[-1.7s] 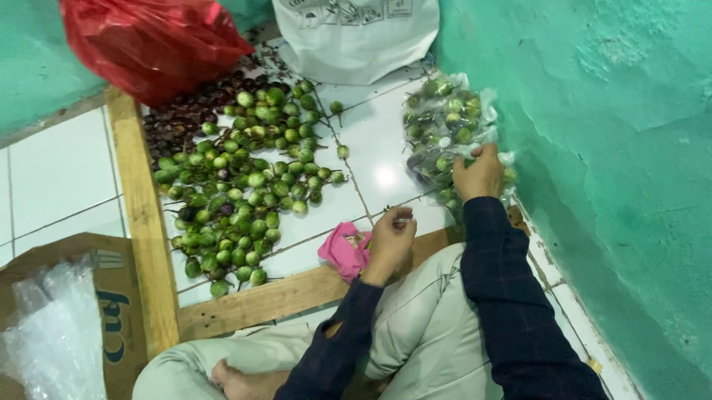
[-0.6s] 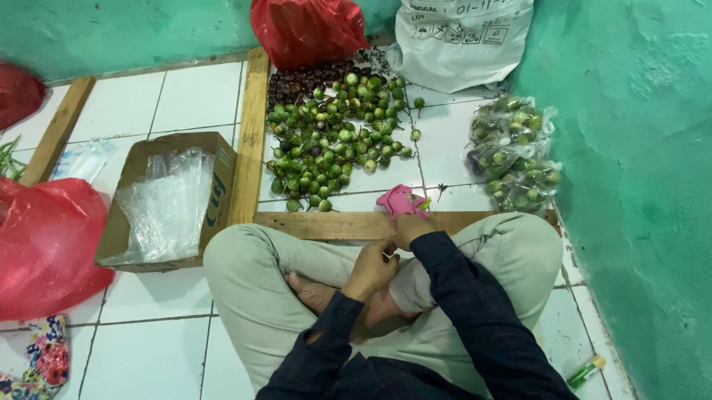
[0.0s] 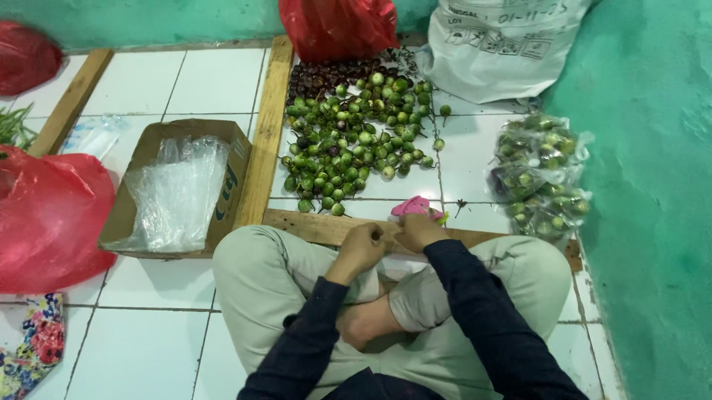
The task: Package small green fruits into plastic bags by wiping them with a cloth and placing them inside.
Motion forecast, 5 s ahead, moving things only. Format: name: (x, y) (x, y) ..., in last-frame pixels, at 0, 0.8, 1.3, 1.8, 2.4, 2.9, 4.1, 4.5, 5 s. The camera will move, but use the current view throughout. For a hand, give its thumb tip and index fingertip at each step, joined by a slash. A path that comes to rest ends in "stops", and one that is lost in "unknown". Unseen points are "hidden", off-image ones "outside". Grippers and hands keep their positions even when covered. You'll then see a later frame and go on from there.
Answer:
pink cloth: (416, 209) (400, 227) (384, 172) (385, 186) (380, 182) (378, 184) (385, 187) (380, 180) (389, 189)
small green fruit with stem: hidden (332, 164) (349, 167) hidden hidden hidden hidden hidden (375, 199)
left hand: (384, 239)/(381, 234) (340, 162)/(337, 163) (355, 164)/(358, 165) (377, 176)/(380, 180) (370, 173)/(374, 181) (366, 170)/(371, 176) (379, 180)/(380, 177) (377, 184)/(378, 180) (386, 197)/(383, 191)
right hand: (396, 235)/(401, 228) (407, 217)/(403, 212) (398, 154)/(391, 151) (388, 157)/(382, 169) (380, 156)/(378, 173) (373, 159)/(370, 169) (381, 164)/(383, 176) (375, 167)/(378, 170) (378, 179)/(385, 181)

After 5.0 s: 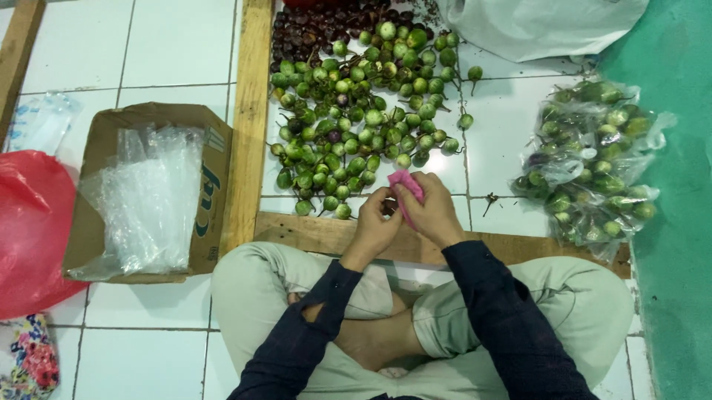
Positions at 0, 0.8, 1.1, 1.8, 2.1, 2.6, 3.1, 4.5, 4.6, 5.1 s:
pink cloth: (407, 191) (399, 205) (402, 211) (423, 191) (425, 190) (425, 189) (420, 193) (394, 203) (396, 200) (400, 205)
small green fruit with stem: (390, 204) (387, 214) (386, 217) (387, 247) (391, 247) (380, 247) stops
small green fruit with stem: (343, 211) (343, 211) (343, 211) (343, 211) (343, 211) (343, 211) (347, 207) hidden hidden (356, 185)
left hand: (405, 205)/(400, 197) (394, 202)/(394, 199) (402, 217)/(399, 213) (387, 247)/(373, 242) (391, 249)/(375, 242) (339, 218)/(328, 222) (352, 208)/(343, 221) (396, 221)/(387, 209) (397, 221)/(390, 205) (361, 192)/(349, 181)
right hand: (396, 189)/(404, 189) (402, 191)/(408, 208) (391, 205)/(399, 207) (419, 179)/(421, 184) (422, 177)/(425, 182) (422, 176)/(424, 180) (419, 180)/(421, 184) (389, 195)/(402, 209) (394, 193)/(402, 209) (407, 180)/(397, 199)

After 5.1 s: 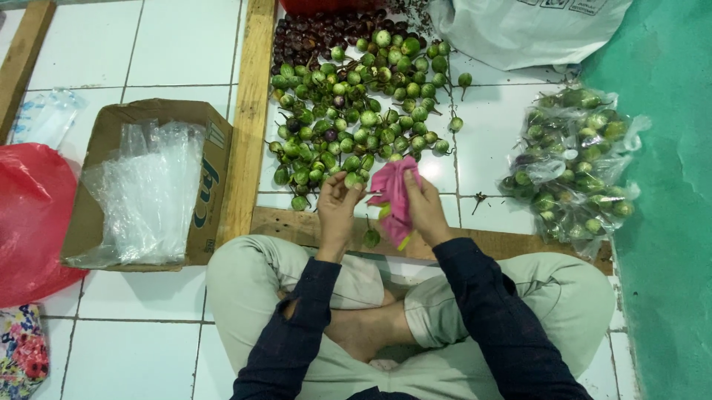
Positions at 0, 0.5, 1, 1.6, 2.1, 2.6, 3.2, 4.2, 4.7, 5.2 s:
small green fruit with stem: (353, 181) (380, 198) hidden hidden (387, 204) (389, 201) (390, 205) (389, 192) stops
left hand: (357, 186)/(346, 176) (387, 200)/(383, 189) (388, 206)/(385, 188) (383, 200)/(384, 187) (396, 213)/(397, 200) (398, 209)/(397, 201) (400, 210)/(397, 198) (389, 199)/(389, 177) (388, 201)/(385, 181) (391, 201)/(384, 184)
right hand: (400, 173)/(391, 193) (385, 190)/(387, 191) (387, 189)/(386, 192) (383, 191)/(386, 187) (386, 200)/(394, 193) (393, 187)/(400, 186) (392, 194)/(400, 190) (400, 176)/(390, 191) (388, 178)/(382, 187) (397, 185)/(394, 193)

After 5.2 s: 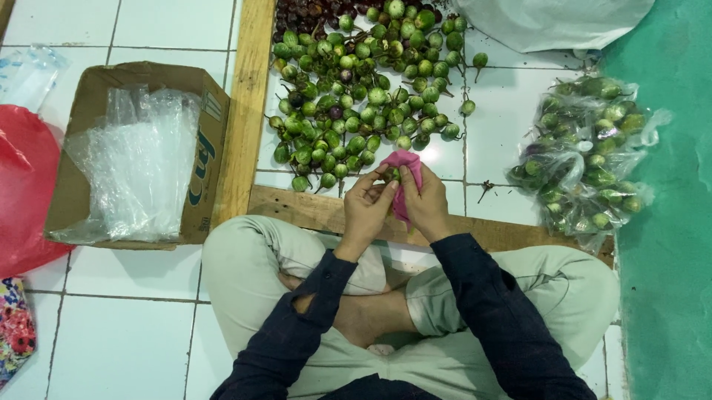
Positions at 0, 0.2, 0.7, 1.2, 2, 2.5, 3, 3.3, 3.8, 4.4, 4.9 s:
pink cloth: (404, 178) (393, 178) (395, 177) (397, 180) (404, 194) (402, 179) (407, 182) (394, 179) (406, 186) (390, 179) (403, 184)
right hand: (403, 167)/(399, 176) (398, 165)/(393, 182) (391, 171)/(390, 171) (400, 166)/(389, 176) (399, 163)/(393, 165) (396, 162)/(393, 160) (408, 161)/(402, 162) (393, 171)/(388, 176) (400, 163)/(396, 181) (386, 177)/(388, 177) (395, 159)/(389, 179)

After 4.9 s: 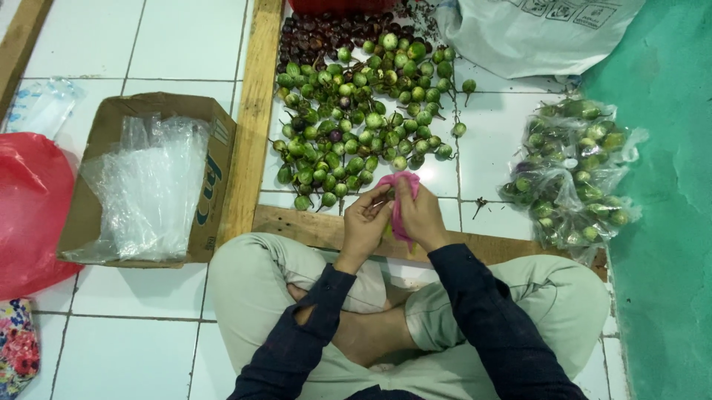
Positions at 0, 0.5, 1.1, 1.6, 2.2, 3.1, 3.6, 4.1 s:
pink cloth: (400, 200) (385, 189) (400, 213) (396, 206) (401, 221) (417, 205) (449, 176) (442, 169)
small green fruit with stem: hidden hidden hidden (375, 200) (355, 235) hidden hidden hidden
left hand: (394, 204)/(389, 186) (379, 199)/(376, 182) (390, 206)/(389, 189) (372, 203)/(372, 197) (362, 230)/(351, 230) (389, 203)/(375, 197) (430, 161)/(429, 147) (426, 147)/(431, 142)
right hand: (392, 177)/(387, 196) (375, 196)/(388, 193) (393, 178)/(389, 202) (388, 192)/(398, 210) (397, 217)/(404, 215) (419, 203)/(424, 206) (448, 177)/(449, 184) (442, 174)/(444, 184)

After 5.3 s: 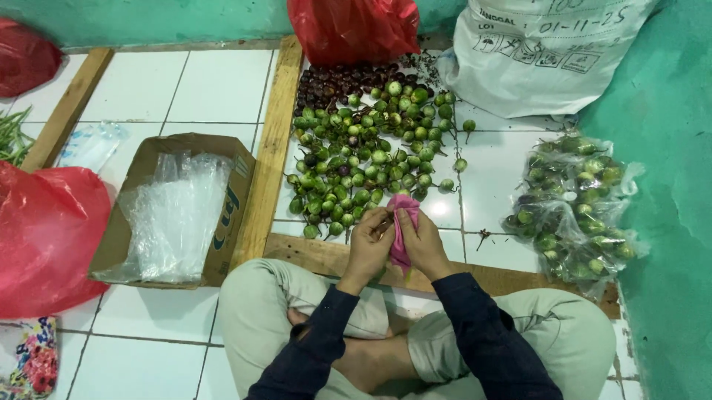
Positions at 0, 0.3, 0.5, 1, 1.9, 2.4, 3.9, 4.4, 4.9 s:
small green fruit with stem: (390, 218) (392, 217) (394, 217) (397, 216) (395, 221) hidden (390, 216) (390, 215) (342, 263)
left hand: (397, 226)/(395, 209) (396, 229)/(396, 212) (395, 224)/(393, 209) (393, 219)/(390, 206) (388, 221)/(391, 215) (381, 217)/(385, 217) (394, 226)/(390, 208) (389, 223)/(389, 207) (346, 255)/(342, 255)
right hand: (398, 211)/(392, 213) (402, 210)/(394, 214) (399, 206)/(391, 210) (416, 206)/(407, 214) (407, 203)/(398, 209) (391, 217)/(390, 219) (396, 210)/(391, 205) (395, 212)/(393, 208) (403, 231)/(408, 217)

